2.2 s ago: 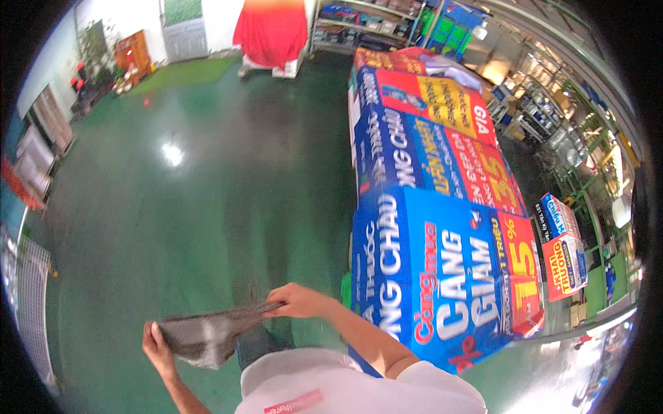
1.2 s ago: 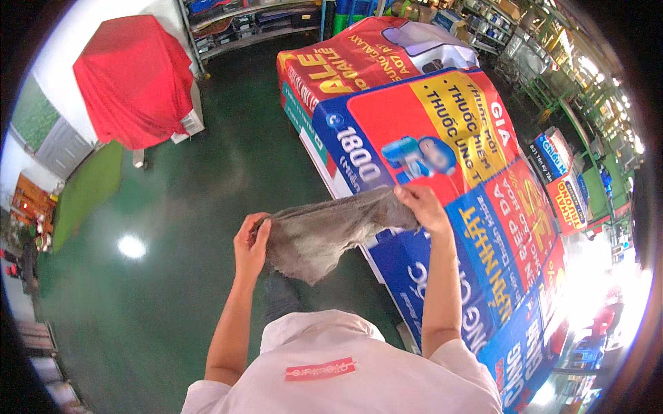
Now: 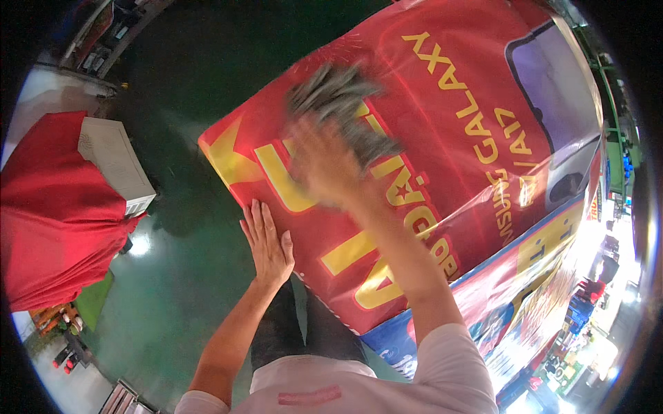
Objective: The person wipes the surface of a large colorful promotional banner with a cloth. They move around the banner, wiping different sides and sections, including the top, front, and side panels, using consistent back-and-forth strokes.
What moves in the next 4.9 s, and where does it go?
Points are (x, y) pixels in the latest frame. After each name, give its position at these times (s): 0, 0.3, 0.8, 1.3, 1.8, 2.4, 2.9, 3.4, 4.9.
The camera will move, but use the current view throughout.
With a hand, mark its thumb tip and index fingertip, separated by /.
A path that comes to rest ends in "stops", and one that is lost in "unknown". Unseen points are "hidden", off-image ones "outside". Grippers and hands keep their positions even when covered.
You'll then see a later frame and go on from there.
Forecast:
gray cleaning cloth: (337, 107) (382, 75) (253, 138) (348, 93) (467, 229) (361, 255) (348, 268) (382, 212) (514, 29)
left hand: (286, 231)/(262, 204) (290, 229)/(265, 202) (293, 227)/(262, 202) (278, 153)/(262, 124) (276, 125)/(266, 93) (283, 121)/(271, 90) (284, 118)/(271, 88) (285, 129)/(282, 96) (289, 150)/(284, 119)
right hand: (296, 165)/(294, 135) (346, 77)/(347, 50) (239, 166)/(221, 149) (329, 126)/(333, 97) (442, 228)/(453, 219) (313, 261)/(342, 241) (309, 271)/(326, 258) (358, 226)/(376, 206) (506, 13)/(516, 13)

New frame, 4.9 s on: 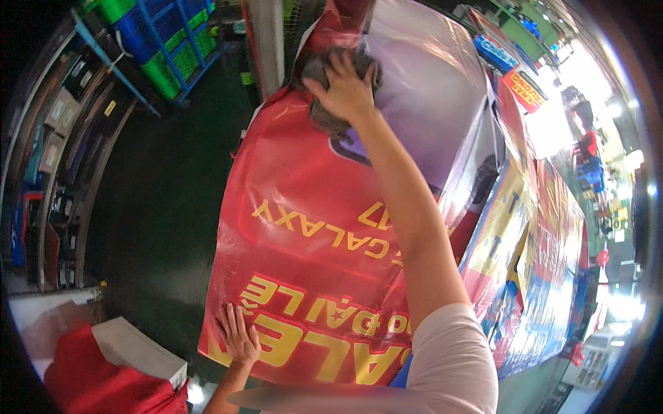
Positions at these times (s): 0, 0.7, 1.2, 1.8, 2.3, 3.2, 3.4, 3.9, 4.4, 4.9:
gray cleaning cloth: (340, 85) (392, 172) (401, 201) (459, 327) (402, 330) (447, 302) (473, 331) (520, 311) (475, 312) (515, 264)
left hand: (253, 326)/(236, 306) (250, 325)/(233, 305) (246, 324)/(229, 304) (249, 321)/(233, 301) (379, 383)/(391, 374) (426, 309)/(438, 302) (437, 280)/(448, 265) (433, 278)/(444, 263) (429, 282)/(440, 266) (430, 284)/(439, 268)
right hand: (321, 80)/(332, 60) (414, 173)/(402, 156) (431, 205)/(430, 185) (483, 328)/(478, 315) (417, 338)/(425, 317) (468, 313)/(472, 304) (491, 328)/(500, 320) (529, 337)/(533, 326) (501, 249)/(512, 240) (506, 265)/(513, 254)

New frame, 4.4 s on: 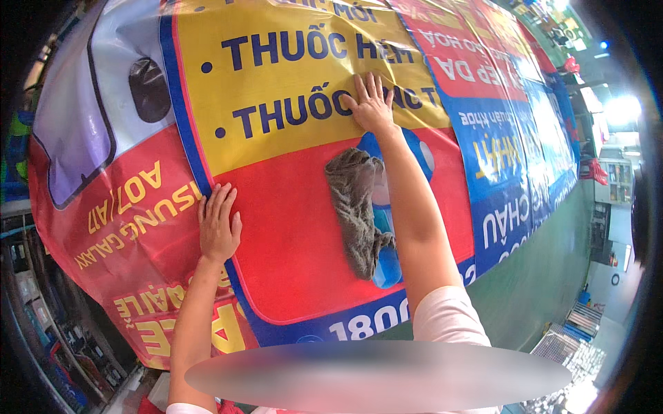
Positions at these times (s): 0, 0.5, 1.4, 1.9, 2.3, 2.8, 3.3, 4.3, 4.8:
gray cleaning cloth: (356, 207) (391, 103) (243, 146) (372, 236) (333, 178) (472, 263) (435, 150) (274, 310) (439, 246)
left hand: (236, 214)/(233, 190) (234, 218)/(231, 193) (230, 216)/(229, 192) (228, 217)/(227, 193) (225, 212)/(225, 188) (228, 206)/(228, 183) (225, 204)/(229, 182) (222, 193)/(227, 174) (229, 195)/(232, 175)
right hand: (348, 98)/(364, 75) (367, 114)/(372, 92) (287, 164)/(270, 146) (398, 254)/(386, 237) (349, 198)/(343, 173) (446, 255)/(462, 248) (418, 182)/(426, 164) (299, 335)/(294, 316) (465, 249)/(468, 228)

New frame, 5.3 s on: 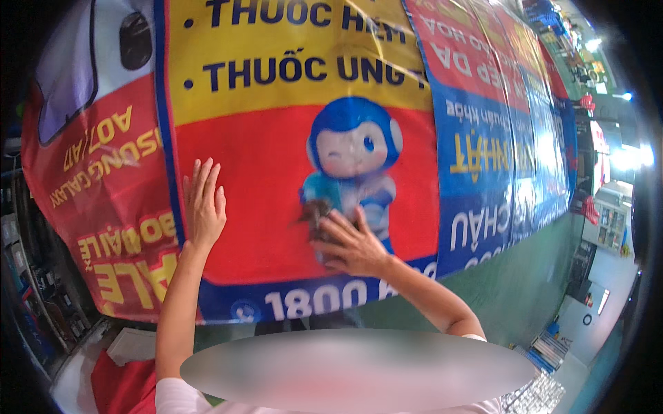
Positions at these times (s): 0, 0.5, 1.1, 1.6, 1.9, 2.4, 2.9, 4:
gray cleaning cloth: (321, 226) (353, 36) (372, 61) (342, 25) (387, 39) (349, 23) (321, 4) (199, 88)
left hand: (220, 186)/(218, 161) (228, 164)/(221, 137) (224, 184)/(217, 155) unknown
right hand: (334, 258)/(317, 236) (342, 54)/(346, 41) (374, 77)/(372, 56) (344, 24)/(347, 6) (387, 42)/(383, 23) (331, 44)/(330, 23) (331, 31)/(321, 13) (194, 97)/(181, 96)

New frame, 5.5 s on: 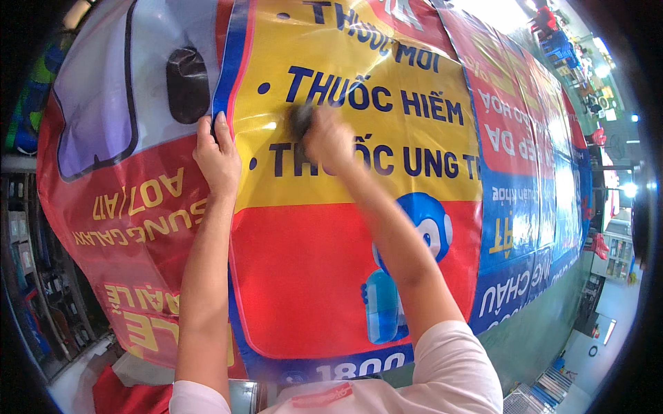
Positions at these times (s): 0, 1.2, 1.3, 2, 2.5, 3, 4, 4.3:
gray cleaning cloth: (302, 121) (442, 114) (446, 102) (415, 138) (386, 106) (275, 253) (466, 321) (527, 333)
left hand: (222, 117)/(220, 121) (223, 108)/(214, 105) (223, 108)/(213, 104) (220, 106)/(215, 111) (218, 109)/(214, 114) (220, 98)/(212, 96) (257, 168)/(248, 144) (428, 273)/(435, 267)
right hand: (323, 126)/(327, 110) (480, 68)/(470, 58) (486, 64)/(474, 54) (376, 112)/(399, 91) (373, 118)/(375, 97) (286, 271)/(265, 263) (479, 328)/(471, 317) (547, 315)/(535, 314)

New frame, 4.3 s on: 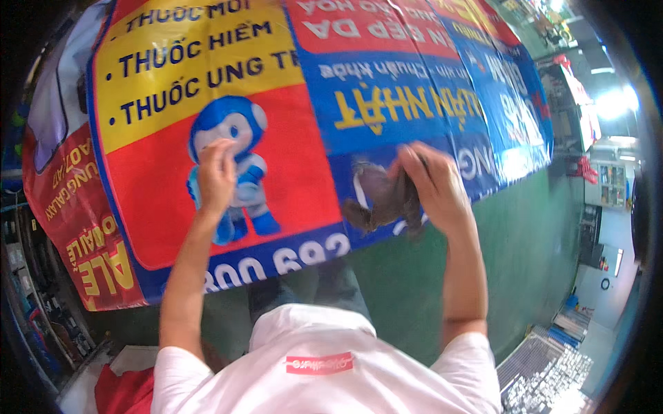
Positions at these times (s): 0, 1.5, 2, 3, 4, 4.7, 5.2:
gray cleaning cloth: (385, 197) (380, 22) outside (370, 119) (254, 63) (413, 132) (406, 102)
left hand: (228, 153)/(232, 145) (361, 172)/(349, 150) (366, 177)/(339, 163) (368, 180)/(341, 168) (378, 174)/(354, 159) (346, 127)/(331, 112) (345, 122)/(330, 105)
right hand: (400, 153)/(396, 167) (360, 25)/(358, 11) (330, 1)/outside (369, 98)/(354, 99) (273, 74)/(252, 70) (413, 115)/(399, 111) (411, 85)/(400, 80)

